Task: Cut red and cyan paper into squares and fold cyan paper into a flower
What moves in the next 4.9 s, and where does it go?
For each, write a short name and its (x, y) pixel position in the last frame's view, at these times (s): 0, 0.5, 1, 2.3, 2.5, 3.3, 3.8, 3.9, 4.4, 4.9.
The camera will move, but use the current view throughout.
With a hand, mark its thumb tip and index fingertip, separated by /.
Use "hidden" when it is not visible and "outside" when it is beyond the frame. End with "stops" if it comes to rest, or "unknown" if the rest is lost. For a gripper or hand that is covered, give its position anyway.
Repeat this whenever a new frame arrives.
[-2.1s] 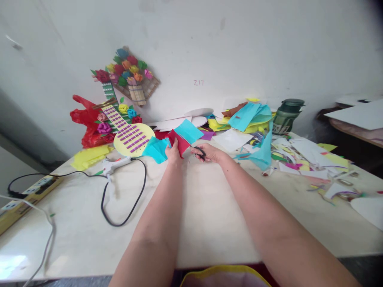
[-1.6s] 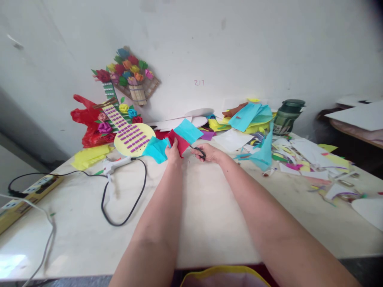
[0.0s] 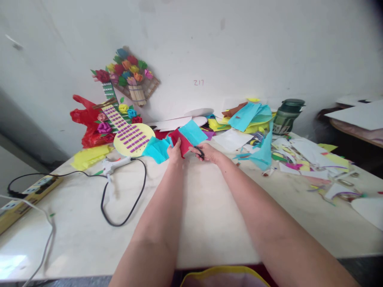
cyan paper sheet: (193, 133) (192, 133) (183, 134) (189, 134) stops
right hand: (188, 150)/(195, 153) (188, 150)/(194, 153) (188, 151)/(193, 144) (192, 147)/(195, 144) (193, 146)/(193, 147) (191, 146)/(195, 152) stops

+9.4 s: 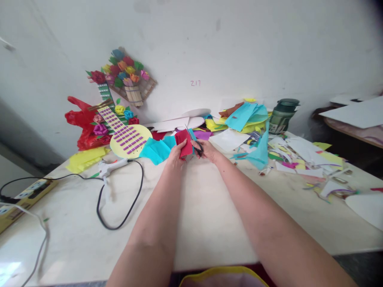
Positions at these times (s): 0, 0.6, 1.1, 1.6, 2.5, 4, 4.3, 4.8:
black-handled scissors: (195, 143) (197, 143) (197, 143) (209, 142) (209, 152) (209, 152) hidden hidden
red paper square: (184, 143) (187, 143) (187, 143) (185, 143) (191, 147) (196, 143) (207, 146) (212, 147)
cyan paper sheet: (191, 134) (193, 134) (192, 134) hidden hidden (178, 142) (182, 142) (189, 144)
small cyan paper strip: hidden hidden hidden (208, 140) (202, 145) hidden hidden hidden
left hand: (187, 140)/(187, 142) (188, 140)/(189, 141) (188, 140)/(188, 142) (187, 139)/(188, 139) (194, 143)/(192, 142) (179, 139)/(177, 146) (175, 138)/(170, 149) (182, 138)/(183, 143)
right hand: (191, 143)/(196, 148) (192, 142)/(196, 147) (191, 144)/(196, 145) (206, 142)/(211, 145) (197, 134)/(197, 132) (208, 136)/(209, 138) (221, 142)/(221, 141) (196, 136)/(198, 141)

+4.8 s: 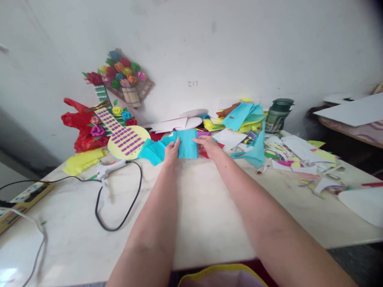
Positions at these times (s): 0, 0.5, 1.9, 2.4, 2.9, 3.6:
cyan paper sheet: (187, 144) (189, 143) (190, 144) (194, 152) (192, 151) (194, 148)
cyan paper square: (151, 151) (151, 151) (147, 147) (188, 147) (188, 147) (191, 144)
cyan paper square: hidden hidden hidden (152, 150) (150, 149) (150, 136)
left hand: (180, 138)/(181, 143) (177, 139)/(180, 149) (153, 148)/(152, 145) (190, 151)/(194, 147) (164, 155)/(160, 154) (153, 140)/(153, 141)
right hand: (193, 136)/(196, 141) (199, 136)/(203, 143) (199, 141)/(200, 146) (192, 143)/(194, 146) (195, 144)/(199, 147) (198, 141)/(199, 142)

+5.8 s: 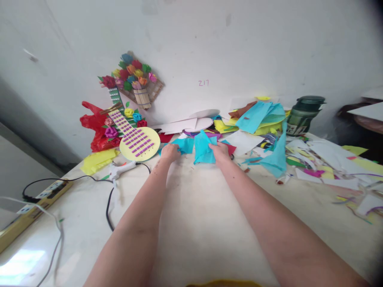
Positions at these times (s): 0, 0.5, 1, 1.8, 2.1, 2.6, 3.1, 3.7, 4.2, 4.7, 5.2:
red paper square: (228, 148) (228, 148) (228, 148) (228, 148) (228, 148) (218, 152) (214, 150) (197, 135) (178, 146) (195, 148) (123, 143)
cyan paper sheet: hidden (206, 150) (210, 145) (192, 157) (192, 164) (186, 171) stops
cyan paper square: hidden (203, 146) (207, 141) (188, 151) (190, 160) (189, 163) stops
cyan paper square: hidden (202, 144) (206, 138) (184, 150) (186, 159) (178, 165) stops
cyan paper square: (183, 146) (183, 143) (184, 147) (184, 175) stops
left hand: (178, 152)/(179, 149) (176, 148)/(177, 147) (180, 147)/(180, 148) (168, 141)/(181, 149) unknown

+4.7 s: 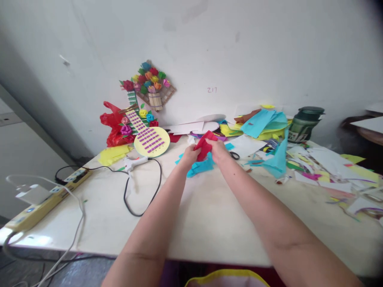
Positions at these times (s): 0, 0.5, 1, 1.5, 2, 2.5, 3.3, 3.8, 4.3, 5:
red paper square: (205, 145) (142, 139) (112, 162) (118, 160) stops
small cyan paper strip: (229, 147) (229, 147) (229, 147) (229, 147) (229, 147) (229, 147) (226, 146) (222, 147) (243, 141) hidden
left hand: (205, 148)/(204, 148) (138, 144)/(138, 143) (131, 148)/(125, 146) (195, 146)/(198, 155) (199, 155)/(199, 159) (200, 151)/(196, 157) (200, 150)/(199, 156) (209, 159)/(204, 165) (209, 159)/(204, 165) (193, 149)/(197, 156)
right hand: (206, 139)/(205, 139) (202, 141)/(203, 141) (191, 147)/(190, 153) (192, 151)/(201, 155) (195, 155)/(202, 155) (195, 155)/(202, 153) (225, 153)/(226, 149) (221, 153)/(217, 152) (245, 140)/(242, 136) (247, 140)/(246, 139)

